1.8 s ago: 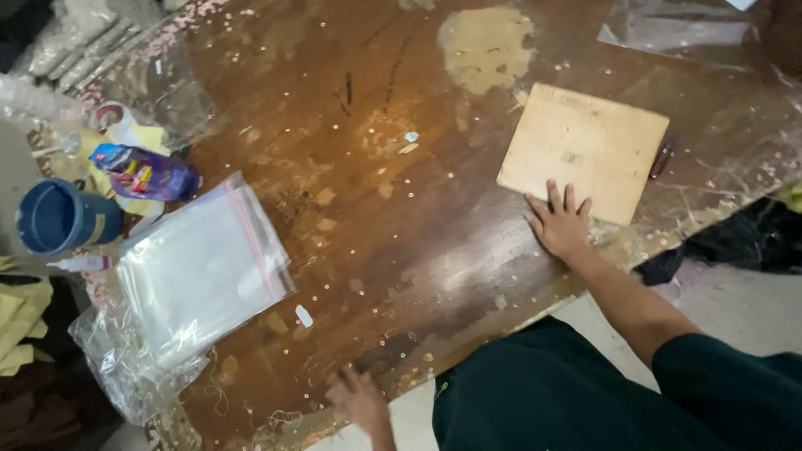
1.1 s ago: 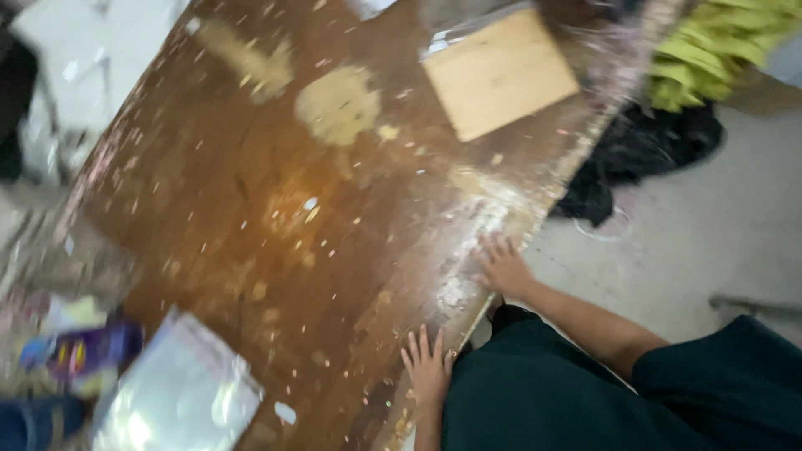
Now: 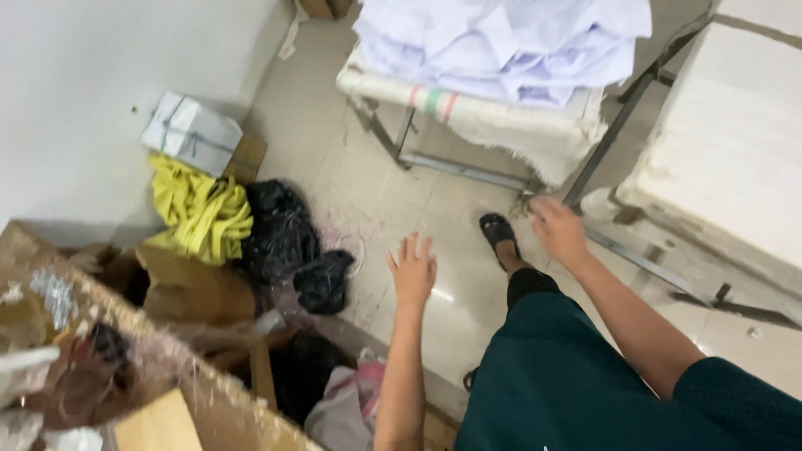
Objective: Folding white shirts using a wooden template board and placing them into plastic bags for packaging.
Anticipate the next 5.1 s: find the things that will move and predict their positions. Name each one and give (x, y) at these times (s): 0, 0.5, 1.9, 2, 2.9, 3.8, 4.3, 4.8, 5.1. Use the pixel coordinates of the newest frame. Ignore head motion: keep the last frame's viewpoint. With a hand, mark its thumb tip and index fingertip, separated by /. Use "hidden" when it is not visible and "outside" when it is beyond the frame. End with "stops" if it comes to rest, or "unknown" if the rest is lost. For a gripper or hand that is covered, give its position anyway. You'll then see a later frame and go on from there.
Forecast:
wooden template board: (159, 428) (159, 428) (159, 428) (159, 428) (159, 428) (159, 428) (159, 428) (169, 443) outside
white collared shirt: (501, 31) (503, 5) (352, 371) (350, 396) outside outside outside stops
left hand: (432, 260)/(429, 240) (416, 46)/(420, 10) outside outside outside outside outside outside outside
right hand: (529, 217)/(531, 203) (571, 34)/(564, 28) (299, 294)/(296, 297) (266, 331)/(266, 331) outside outside outside outside outside

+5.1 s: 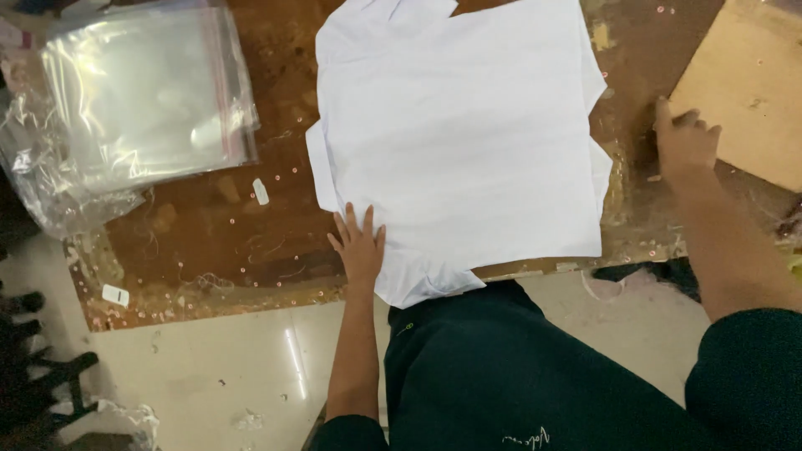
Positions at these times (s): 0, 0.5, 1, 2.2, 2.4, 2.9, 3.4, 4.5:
wooden template board: (748, 95) (659, 84) (385, 148) (356, 146) stops
white collared shirt: (461, 140) (461, 140) (461, 140) (461, 140) (466, 146) (477, 149) (487, 111) (466, 100)
left hand: (384, 229)/(370, 207) (395, 199)/(412, 187) (321, 197)/(308, 176) (310, 265)/(322, 268) (396, 310)/(385, 293) (383, 275)/(378, 278) (370, 170)/(368, 163) (374, 144)/(356, 142)
right hand: (672, 158)/(665, 102) (586, 110)/(577, 116) (327, 228)/(318, 223) (567, 253)/(581, 235) (590, 236)/(599, 249) (590, 235)/(608, 232) (531, 200)/(546, 175) (404, 120)/(408, 113)

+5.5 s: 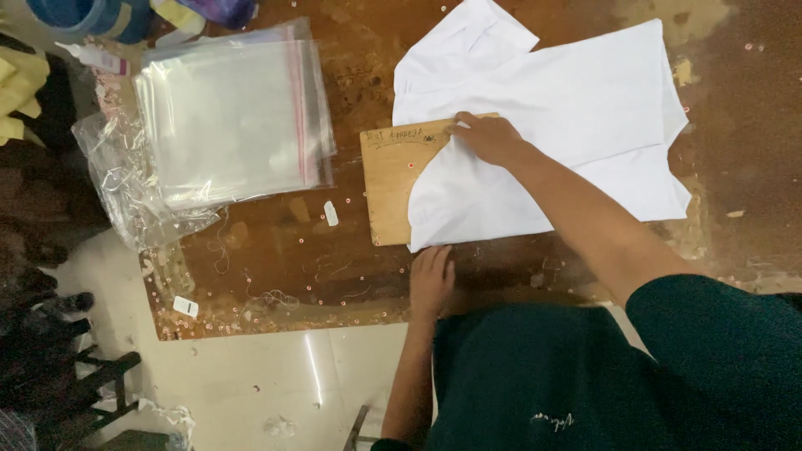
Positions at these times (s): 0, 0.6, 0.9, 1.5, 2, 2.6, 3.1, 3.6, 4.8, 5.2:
white collared shirt: (541, 138) (546, 139) (552, 137) (548, 131) (541, 128) (541, 126) (544, 130) (536, 134) (542, 169) (543, 169)
left hand: (451, 262)/(448, 246) (445, 236)/(445, 222) (437, 228)/(435, 219) (450, 210)/(447, 192) (452, 117)/(436, 107) (474, 198)/(481, 192) (485, 200)/(478, 173) (431, 68)/(392, 62) (435, 156)/(428, 152) (428, 215)/(435, 217)
right hand: (475, 141)/(456, 135) (503, 154)/(502, 144) (537, 218)/(535, 204) (512, 152)/(516, 130) (545, 92)/(550, 79) (544, 174)/(540, 167) (524, 194)/(521, 168) (627, 50)/(614, 12) (513, 120)/(526, 115) (546, 196)/(533, 193)

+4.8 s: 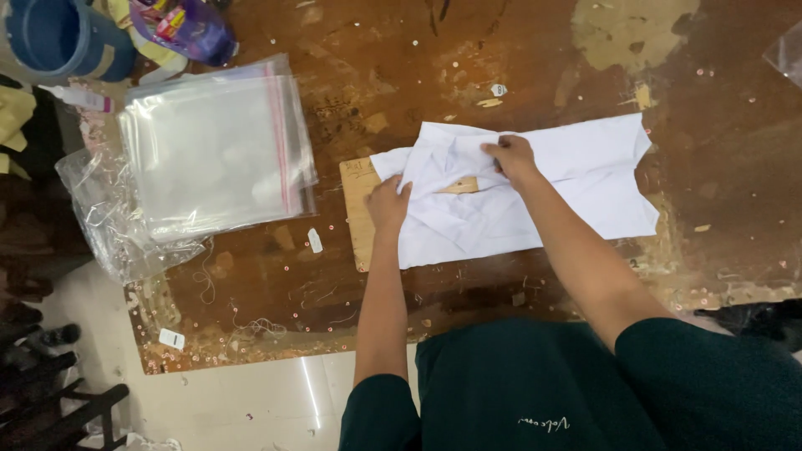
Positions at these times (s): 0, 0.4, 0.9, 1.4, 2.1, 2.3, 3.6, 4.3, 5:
wooden template board: (370, 210) (370, 210) (370, 210) (370, 210) (370, 210) (370, 210) (370, 210) (358, 203) (489, 272)
white collared shirt: (516, 190) (515, 193) (518, 209) (507, 214) (499, 198) (501, 198) (419, 217) (404, 212) (428, 232)
left hand: (411, 184)/(403, 180) (405, 242)/(412, 244) (470, 272)/(470, 243) (487, 280)/(477, 248) (616, 265)/(619, 233) (617, 265)/(621, 233) (384, 269)/(397, 270) (365, 266)/(366, 270) (424, 315)/(427, 311)
right hand: (484, 146)/(497, 141) (518, 220)/(506, 217) (500, 248)/(500, 218) (520, 247)/(527, 218) (634, 141)/(634, 138) (627, 148)/(633, 145) (378, 161)/(382, 164) (391, 167)/(394, 152) (490, 210)/(478, 210)

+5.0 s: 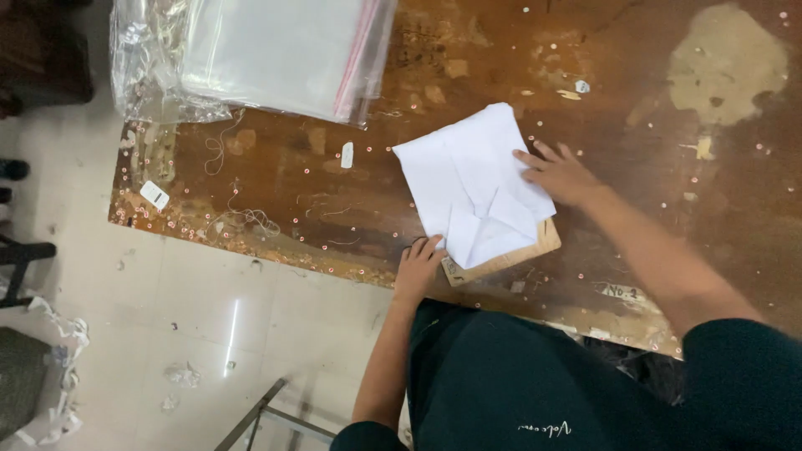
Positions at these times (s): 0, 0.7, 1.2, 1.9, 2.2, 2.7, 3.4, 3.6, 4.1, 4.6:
wooden template board: (504, 251) (503, 249) (518, 268) (686, 234) stops
white collared shirt: (474, 183) (484, 177) (488, 168) (485, 171) (483, 171) (472, 174) (526, 190) (517, 192) (520, 187) (569, 220)
clear plastic bag: hidden hidden hidden hidden hidden hidden hidden hidden (295, 9) (430, 143)
left hand: (436, 260)/(442, 256) (448, 234)/(439, 228) (474, 188)/(472, 165) (481, 226)/(474, 225) (452, 220)/(452, 226) (473, 218)/(435, 223) (534, 226)/(533, 211) (405, 112)/(405, 109) (337, 70)/(335, 74) (449, 190)/(445, 196)
right hand: (540, 185)/(528, 181) (519, 250)/(515, 260) (539, 287)/(536, 296) (698, 296)/(734, 310) (571, 199)/(576, 191) (508, 173)/(517, 167) (517, 191)/(521, 190) (515, 190)/(521, 191) (518, 182)/(524, 188) (567, 221)/(573, 228)

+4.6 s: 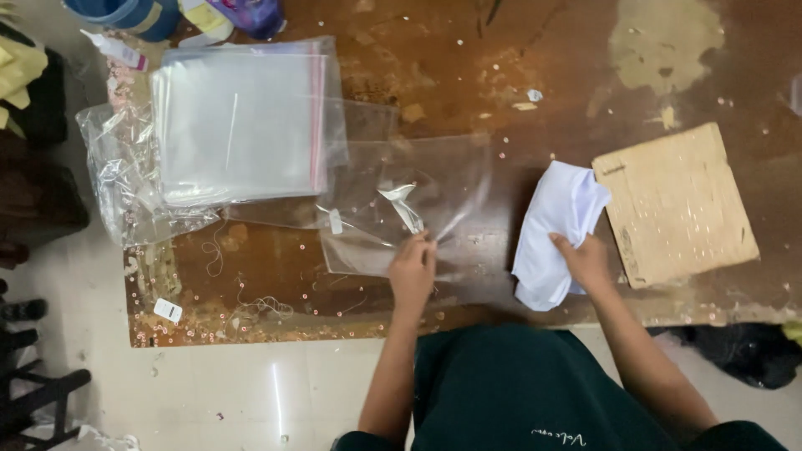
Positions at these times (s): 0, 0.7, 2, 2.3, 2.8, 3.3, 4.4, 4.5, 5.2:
white collared shirt: (558, 233) (605, 281) (524, 227) (533, 227) (538, 227) (532, 231) (498, 202) (489, 199) (481, 204)
clear plastic bag: (403, 204) (447, 224) (537, 236) (539, 235) (543, 231) (536, 230) (504, 209) (498, 207) (487, 212)
left hand: (435, 242)/(433, 249) (527, 257)/(522, 233) (571, 319)/(570, 292) (547, 286)/(542, 264) (566, 315)/(582, 304) (523, 299)/(498, 276) (506, 281)/(470, 267) (507, 297)/(468, 282) (464, 303)/(468, 301)
right hand: (555, 236)/(564, 238) (605, 300)/(607, 285) (529, 264)/(541, 222) (491, 273)/(490, 245) (499, 250)/(507, 221) (528, 282)/(531, 250) (527, 282)/(516, 278) (521, 292)/(514, 286) (478, 319)/(479, 317)

